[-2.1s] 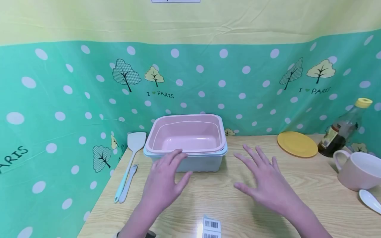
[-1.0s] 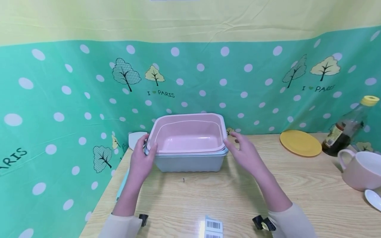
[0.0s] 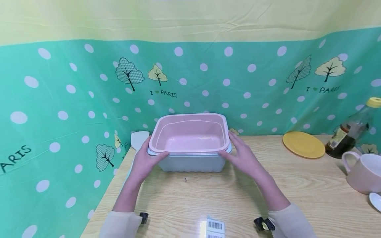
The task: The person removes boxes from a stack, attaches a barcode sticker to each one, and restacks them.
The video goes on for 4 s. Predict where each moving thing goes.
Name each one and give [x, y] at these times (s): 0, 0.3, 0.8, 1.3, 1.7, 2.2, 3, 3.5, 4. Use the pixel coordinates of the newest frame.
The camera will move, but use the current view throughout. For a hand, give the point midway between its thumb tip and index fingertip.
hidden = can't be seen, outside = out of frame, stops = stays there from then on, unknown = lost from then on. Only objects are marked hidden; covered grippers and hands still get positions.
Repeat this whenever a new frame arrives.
pink plastic box: [190, 134] [189, 135] [190, 134] [189, 134] [190, 134] [188, 134] [191, 133] [195, 122] [239, 106]
left hand: [157, 144] [157, 143] [158, 143] [155, 141] [160, 145] [153, 143] [158, 141] [156, 127] [190, 108]
right hand: [222, 141] [221, 141] [222, 140] [221, 139] [221, 140] [221, 140] [223, 138] [232, 120] [288, 106]

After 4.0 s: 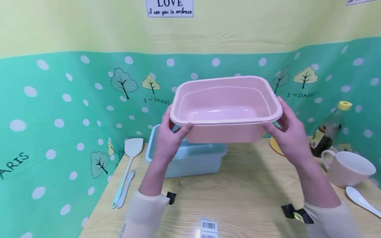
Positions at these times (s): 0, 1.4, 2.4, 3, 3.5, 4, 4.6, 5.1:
pink plastic box: [225, 110] [269, 160] stops
white barcode sticker: [209, 225] [209, 225] [209, 225] [209, 223] [208, 209] [212, 199] [214, 206] [214, 207]
white barcode sticker: [208, 236] [208, 236] [208, 236] [208, 236] [208, 220] [214, 212] [216, 216] [217, 218]
pale blue sticker backing sheet: [209, 231] [209, 231] [209, 231] [209, 230] [208, 215] [213, 205] [215, 212] [216, 213]
left hand: [182, 112] [229, 158] [192, 204] [200, 225] [201, 216] [207, 207] [211, 209] [211, 209]
right hand: [267, 109] [314, 172] [226, 219] [216, 223] [212, 217] [213, 208] stops

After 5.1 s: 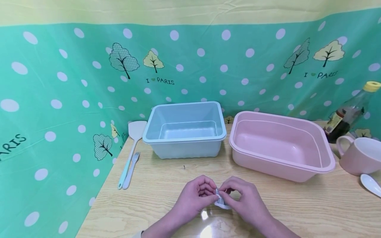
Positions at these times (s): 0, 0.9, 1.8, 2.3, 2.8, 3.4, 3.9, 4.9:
white barcode sticker: [219, 194] [229, 184] [233, 179] [232, 181] [225, 204] [228, 205] [228, 186] [247, 177]
pale blue sticker backing sheet: [221, 200] [223, 194] [221, 195] [218, 203] [219, 208] stops
left hand: [216, 196] [214, 193] [212, 196] [209, 204] [215, 197] [219, 200] [220, 187] [243, 181]
right hand: [217, 196] [225, 184] [234, 174] [232, 176] [221, 197] [220, 200] [234, 182] [252, 184]

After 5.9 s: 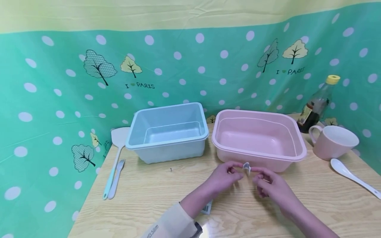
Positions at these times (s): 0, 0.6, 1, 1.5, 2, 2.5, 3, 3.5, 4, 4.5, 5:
pale blue sticker backing sheet: [208, 206] [208, 206] [208, 206] [208, 206] [208, 206] [208, 206] [208, 206] [208, 206] [208, 206] [208, 206] [198, 200]
left hand: [243, 173] [242, 171] [241, 170] [239, 169] [242, 171] [238, 171] [217, 176] [205, 180] [195, 186] [190, 198] [190, 200]
right hand: [252, 176] [249, 174] [251, 174] [252, 174] [253, 175] [249, 174] [229, 186] [219, 191] [213, 194] [208, 195] [202, 194]

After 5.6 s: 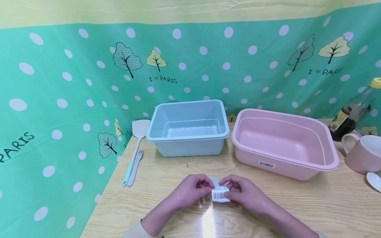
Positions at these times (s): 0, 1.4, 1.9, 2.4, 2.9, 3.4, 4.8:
pale blue sticker backing sheet: [219, 189] [222, 189] [222, 190] [223, 191] [218, 185] [213, 182] [209, 193]
left hand: [211, 192] [216, 189] [216, 188] [217, 189] [214, 186] [206, 179] [200, 182]
right hand: [220, 192] [217, 194] [215, 196] [216, 199] [217, 199] [217, 197] [217, 193]

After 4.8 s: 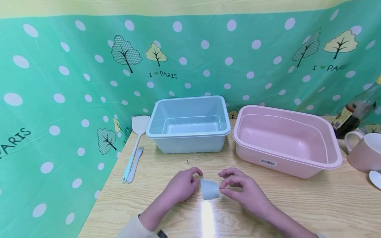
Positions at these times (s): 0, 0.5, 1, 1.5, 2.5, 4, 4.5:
white barcode sticker: [215, 190] [218, 191] [221, 194] [219, 181] [217, 172] [192, 150] [184, 149]
left hand: [200, 180] [216, 193] [216, 195] [210, 180] [208, 174] [187, 157] [179, 155]
right hand: [218, 192] [219, 192] [217, 192] [223, 179] [223, 176] [195, 161] [188, 159]

